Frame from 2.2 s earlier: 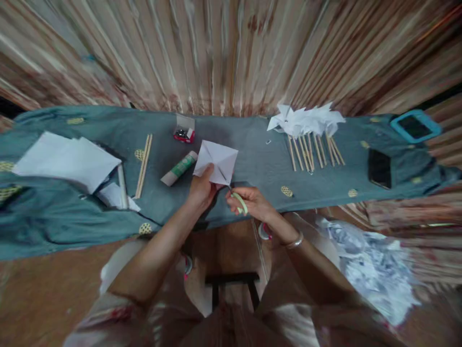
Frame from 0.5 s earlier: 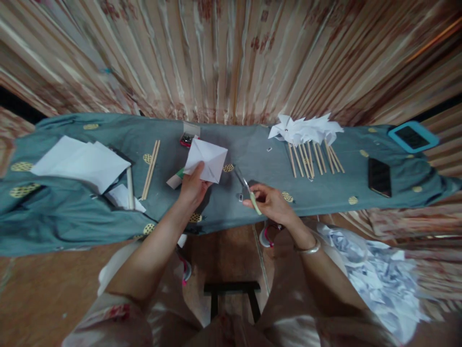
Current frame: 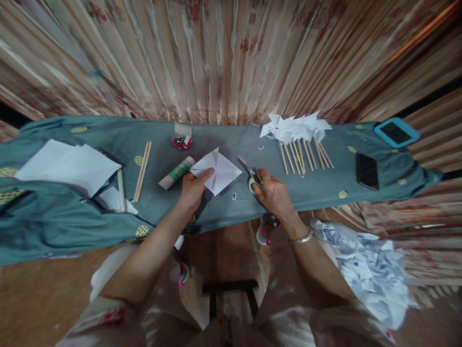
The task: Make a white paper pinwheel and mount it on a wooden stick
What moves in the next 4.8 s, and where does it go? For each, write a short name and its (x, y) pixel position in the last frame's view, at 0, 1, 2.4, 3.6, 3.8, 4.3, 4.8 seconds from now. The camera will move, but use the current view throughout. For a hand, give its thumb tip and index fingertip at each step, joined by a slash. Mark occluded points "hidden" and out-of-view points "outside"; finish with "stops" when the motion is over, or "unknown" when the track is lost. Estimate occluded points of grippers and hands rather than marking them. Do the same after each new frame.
white paper square with diagonal cuts: (216, 172) (227, 186) (215, 170) (208, 165) (204, 161) stops
scissors with light green handles: (251, 175) (254, 177) (250, 176) (245, 175) (239, 180) (230, 196) (228, 196)
left hand: (216, 168)/(211, 167) (229, 183)/(223, 180) (222, 173)/(217, 172) (214, 167)/(209, 165) (210, 164)/(203, 162) (207, 162)/(201, 161) (210, 163)/(205, 163)
right hand: (255, 185)/(259, 171) (234, 189)/(238, 191) (248, 173)/(247, 175) (244, 182)/(243, 178) (239, 188)/(232, 183) (227, 207)/(222, 201) (226, 202)/(221, 200)

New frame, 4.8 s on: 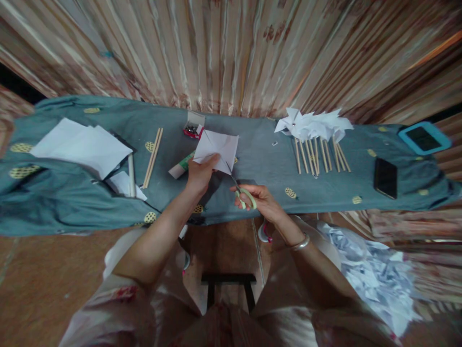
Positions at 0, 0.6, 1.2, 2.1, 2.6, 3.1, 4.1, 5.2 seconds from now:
white paper square with diagonal cuts: (217, 151) (218, 152) (219, 152) (221, 154) (222, 154) (226, 156) (226, 156) (229, 162)
scissors with light green handles: (239, 190) (239, 189) (240, 189) (240, 187) (241, 186) (242, 186) (242, 187) (266, 168)
left hand: (222, 154)/(217, 154) (222, 155)/(218, 155) (220, 156)/(217, 154) (225, 158)/(219, 156) (225, 161)/(220, 158) (228, 163)/(223, 159) (228, 163)/(223, 161) (229, 168)/(224, 164)
right hand: (237, 196)/(230, 194) (237, 195)/(230, 193) (236, 199)/(231, 194) (236, 198)/(232, 191) (238, 197)/(233, 190) (236, 198)/(234, 190) (235, 198)/(234, 190) (268, 179)/(273, 169)

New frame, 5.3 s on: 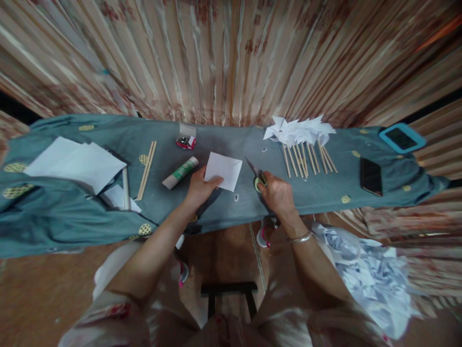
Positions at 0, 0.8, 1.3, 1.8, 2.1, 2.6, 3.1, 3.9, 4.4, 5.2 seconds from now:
green and white glue stick: (183, 171) (184, 171) (209, 173) (228, 185) (249, 166) (251, 159) (238, 158) (231, 158) (228, 160) (232, 161)
white glue stick cap: (169, 182) (170, 181) (200, 191) (213, 198) (199, 188) (186, 182) stops
left hand: (223, 179)/(219, 174) (182, 182)/(178, 169) (208, 178)/(210, 183) (222, 180)/(226, 195) (205, 173)/(209, 178) (217, 183)/(224, 175) (229, 198)/(230, 184) stops
right hand: (260, 184)/(263, 176) (257, 176)/(257, 170) (227, 183)/(226, 178) (223, 186)/(221, 183) (246, 160)/(244, 172) (239, 163)/(243, 167) (227, 166)/(234, 167) (222, 168)/(229, 166) (219, 170)/(225, 167) (224, 172)/(229, 168)

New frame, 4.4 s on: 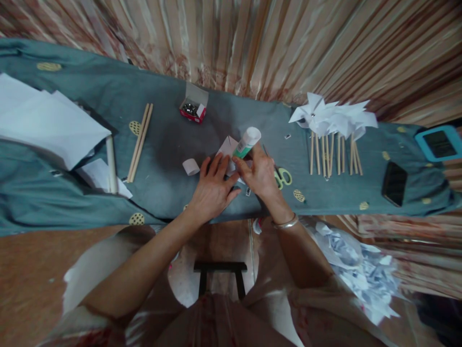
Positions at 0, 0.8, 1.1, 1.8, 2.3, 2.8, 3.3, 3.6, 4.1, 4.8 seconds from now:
green and white glue stick: (247, 144) (252, 146) (253, 143) (249, 140) (245, 144) (286, 139) (275, 145) (262, 152) (246, 159) (241, 162)
white glue stick cap: (191, 167) (191, 167) (191, 167) (191, 167) (191, 167) (191, 167) (195, 168) (197, 167) (214, 170) (217, 171)
left hand: (238, 190)/(239, 173) (239, 190)/(240, 174) (239, 190)/(241, 173) (239, 190)/(240, 174) (239, 190)/(241, 173) (240, 189)/(241, 170) (186, 178)/(203, 158) (197, 170)/(198, 160) (221, 175)/(215, 162) (223, 176)/(218, 165)
right hand: (233, 155)/(239, 151) (238, 158)/(244, 154) (238, 156)/(244, 149) (234, 153)/(241, 147) (232, 156)/(238, 150) (272, 139)/(272, 145) (273, 141)/(270, 146) (261, 149)/(254, 153) (251, 161)/(246, 159) (241, 165)/(237, 164)

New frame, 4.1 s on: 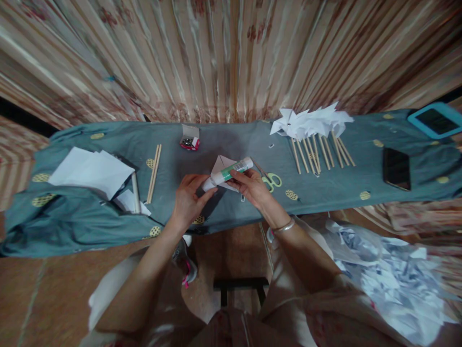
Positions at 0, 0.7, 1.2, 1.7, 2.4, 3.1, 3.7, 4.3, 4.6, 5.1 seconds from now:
white paper square with diagonal cuts: (226, 171) (226, 171) (226, 171) (226, 171) (228, 172) (228, 171) (228, 171) (233, 189) stops
green and white glue stick: (232, 172) (228, 174) (220, 182) (188, 173) stops
white glue stick cap: (208, 184) (210, 184) (203, 191) (174, 185) stops
left hand: (215, 187)/(210, 178) (216, 187)/(212, 180) (215, 191)/(212, 181) (184, 180)/(181, 175) (228, 190)/(231, 188) (229, 189)/(230, 186) (227, 187)/(229, 187) (232, 204)/(235, 203) stops
right hand: (231, 172)/(232, 171) (224, 177)/(226, 176) (213, 185)/(214, 183) (246, 176)/(241, 174) (243, 188)/(231, 181) (241, 189)/(231, 180) (234, 192)/(232, 182) (238, 198)/(236, 200) stops

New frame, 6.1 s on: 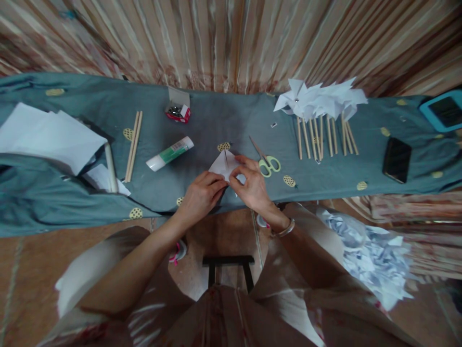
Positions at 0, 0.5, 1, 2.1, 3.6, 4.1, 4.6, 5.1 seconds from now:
left hand: (224, 188)/(228, 185) (224, 187)/(229, 185) (224, 186)/(228, 184) (225, 187)/(229, 184) (219, 182)/(214, 178) (224, 182)/(212, 173) (230, 171)/(222, 171) (230, 171)/(219, 158)
right hand: (232, 177)/(231, 179) (232, 175)/(230, 178) (231, 180)/(230, 180) (232, 181)/(229, 179) (232, 180)/(223, 178) (236, 176)/(226, 176) (231, 179)/(223, 172) (231, 185)/(221, 169)

